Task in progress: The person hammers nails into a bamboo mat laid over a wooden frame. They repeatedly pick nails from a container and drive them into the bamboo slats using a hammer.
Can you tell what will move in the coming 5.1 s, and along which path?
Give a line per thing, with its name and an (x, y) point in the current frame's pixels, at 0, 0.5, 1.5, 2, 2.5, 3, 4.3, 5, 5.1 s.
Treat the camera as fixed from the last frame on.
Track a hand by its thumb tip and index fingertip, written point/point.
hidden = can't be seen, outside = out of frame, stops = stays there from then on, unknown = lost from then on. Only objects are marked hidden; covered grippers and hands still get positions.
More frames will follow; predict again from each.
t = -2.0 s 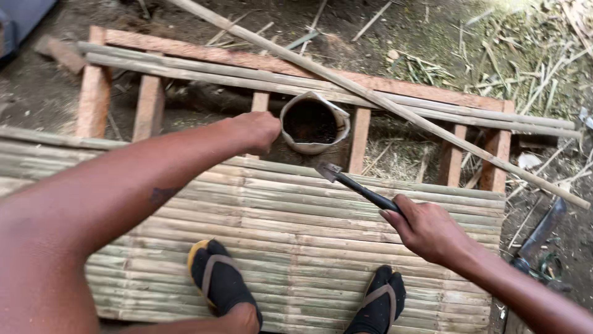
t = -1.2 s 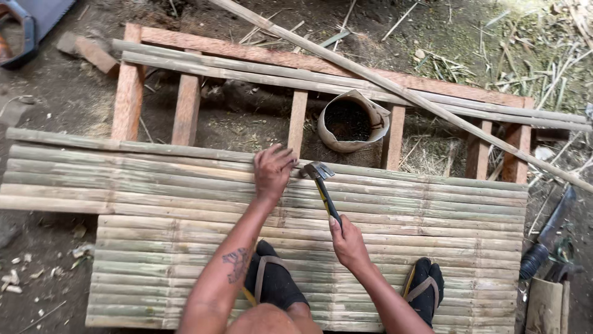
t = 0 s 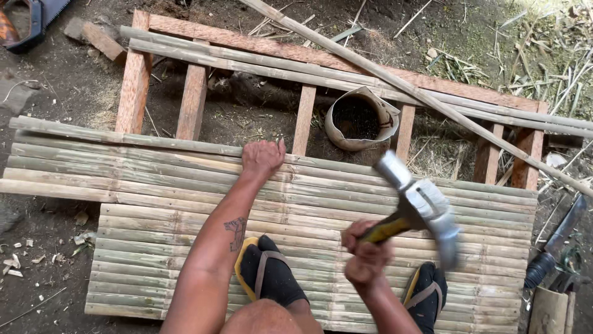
claw hammer with black and yellow handle: (408, 213) (329, 181) (366, 168) (400, 151) (263, 140) (206, 147) (183, 140) (174, 145) (174, 128)
left hand: (282, 139)/(268, 159) (278, 137)/(266, 160) (352, 111)/(350, 112) (369, 117)/(365, 112) (182, 122)/(179, 114) (144, 92)/(150, 103) (153, 129)/(156, 126) (135, 144)/(121, 114) (131, 141)/(118, 112)
right hand: (359, 233)/(348, 231) (327, 202)/(330, 200) (361, 194)/(353, 206) (389, 182)/(378, 193) (276, 174)/(280, 183) (225, 174)/(238, 179) (204, 179)/(217, 190) (192, 169)/(208, 179) (195, 161)/(206, 174)

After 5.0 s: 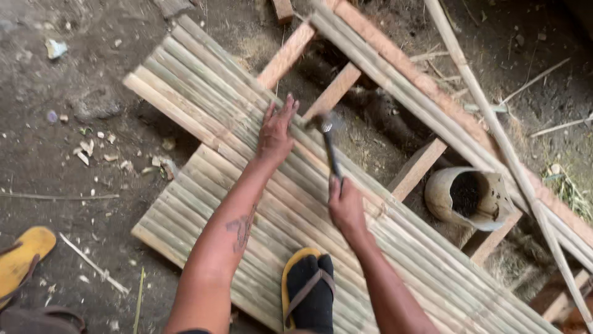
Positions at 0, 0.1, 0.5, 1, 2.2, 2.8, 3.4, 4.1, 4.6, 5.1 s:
claw hammer with black and yellow handle: (331, 150) (347, 139) (341, 173) (407, 228) (404, 216) (299, 124) (304, 95) (289, 111) (300, 125) (406, 244)
left hand: (284, 123)/(296, 95) (283, 119)/(294, 92) (291, 126)/(293, 99) (381, 184)/(388, 181) (392, 163)/(389, 156) (258, 94)/(261, 87) (255, 98)/(261, 96) (247, 109)/(240, 77) (241, 109)/(237, 81) (318, 135)/(318, 110)
right hand: (335, 180)/(336, 196) (347, 178)/(341, 192) (345, 203)/(347, 211) (407, 269)/(392, 280) (411, 247)/(401, 254) (300, 148)/(308, 165) (301, 142)/(304, 160) (286, 137)/(290, 147) (300, 153)/(313, 159) (439, 281)/(455, 283)

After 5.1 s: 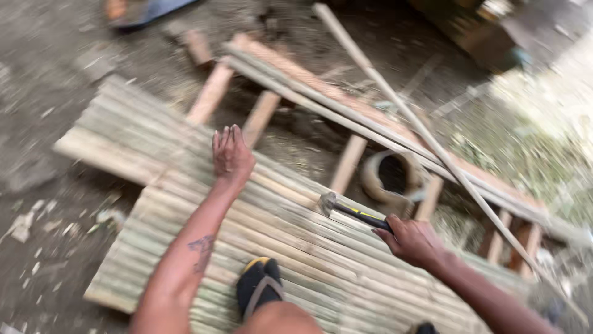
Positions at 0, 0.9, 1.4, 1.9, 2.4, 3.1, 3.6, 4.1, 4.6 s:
claw hammer with black and yellow handle: (354, 213) (388, 285) (388, 285) (388, 285) (388, 285) (388, 285) (466, 295) (537, 325) (509, 303)
long pale bamboo slat: (431, 144) (431, 144) (424, 194) (405, 182) (359, 174) stops
greenish bamboo slat: (389, 132) (389, 132) (389, 132) (389, 132) (403, 174) (367, 223) (369, 219) (357, 230) (390, 249)
left hand: (242, 142)/(235, 121) (387, 200)/(379, 192) (383, 205)/(374, 196) (406, 202)/(395, 196) (425, 201)/(418, 198) (421, 231)/(419, 226) (463, 245)/(463, 242) (446, 251)/(445, 247) (530, 303)/(530, 299)
right hand: (378, 229)/(393, 227) (460, 278)/(461, 277) (494, 245)/(495, 231) (481, 217)/(483, 209) (478, 197)/(481, 196) (434, 256)/(438, 247) (501, 314)/(505, 313) (550, 322)/(553, 324) (525, 312)/(524, 314)

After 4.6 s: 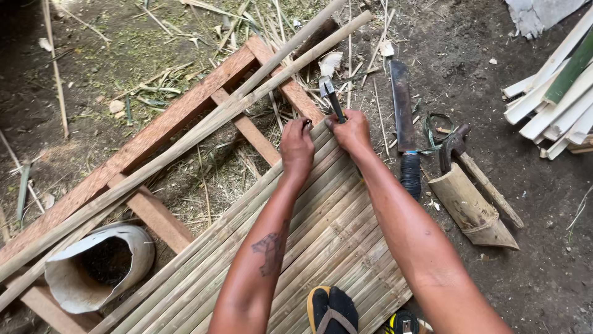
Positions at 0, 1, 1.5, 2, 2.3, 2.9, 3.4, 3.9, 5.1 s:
claw hammer with black and yellow handle: (335, 105) (358, 150) (381, 151) (371, 148) (399, 141) (308, 148) (171, 244) (212, 217) (314, 162)
greenish bamboo slat: (208, 237) (214, 235) (212, 232) (193, 236) stops
left hand: (308, 126)/(306, 121) (322, 129)/(321, 126) (319, 129)/(319, 125) (307, 133)/(311, 118) (306, 139)/(302, 119) (258, 180)/(250, 159) (124, 248)/(115, 247) (132, 244)/(140, 244) (277, 153)/(276, 151)
right hand: (327, 123)/(331, 123) (368, 178)/(368, 186) (378, 183)/(372, 186) (370, 175)/(370, 177) (384, 176)/(378, 170) (321, 184)/(326, 191) (168, 284)/(192, 273) (209, 260)/(231, 254) (325, 201)/(335, 205)

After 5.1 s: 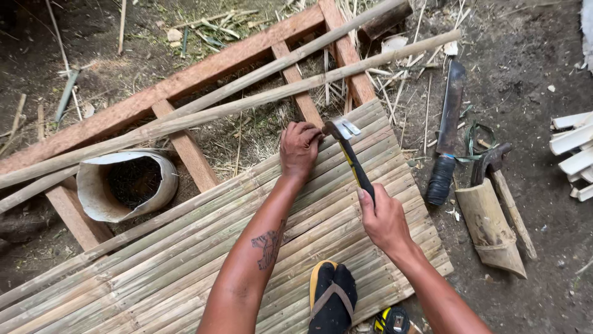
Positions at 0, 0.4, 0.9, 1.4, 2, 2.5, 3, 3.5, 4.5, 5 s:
claw hammer with black and yellow handle: (350, 156) (420, 159) (404, 187) (343, 157) (189, 208) (213, 211) (201, 218) (219, 214) (198, 208) (207, 199)
left hand: (321, 136)/(321, 134) (302, 146)/(296, 159) (303, 141)/(296, 163) (296, 143)/(292, 157) (151, 190)/(138, 180) (126, 187)/(126, 180) (125, 203)/(126, 203) (184, 204)/(182, 200) (162, 195)/(165, 215) (162, 202)/(169, 220)
right hand: (360, 190)/(366, 197) (403, 218)/(389, 210) (391, 211)/(377, 202) (350, 183)/(353, 194) (211, 227)/(233, 228) (230, 233)/(253, 236) (220, 250)/(241, 254) (239, 241)/(260, 252) (220, 246)/(235, 254) (231, 244)/(237, 249)

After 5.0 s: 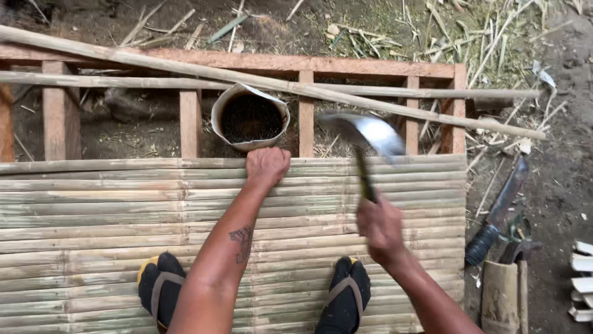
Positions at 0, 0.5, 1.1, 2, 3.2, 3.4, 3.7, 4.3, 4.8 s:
claw hammer with black and yellow handle: (364, 162) (420, 184) (321, 169) (285, 192) (237, 184) (233, 183) (247, 160) (208, 169) (243, 168)
left hand: (287, 147)/(279, 165) (287, 146)/(279, 163) (273, 112)/(271, 111) (192, 138)/(194, 131) (184, 137)/(191, 145) (189, 133)/(177, 159) (184, 135)/(181, 161) (181, 136)/(182, 151) (177, 133)/(175, 155)
right hand: (371, 206)/(362, 214) (361, 206)/(362, 205) (333, 196)/(341, 209) (308, 210)/(331, 219) (239, 211)/(250, 221) (234, 209)/(244, 222) (230, 218)/(232, 224) (214, 192)/(228, 204) (241, 198)/(249, 208)

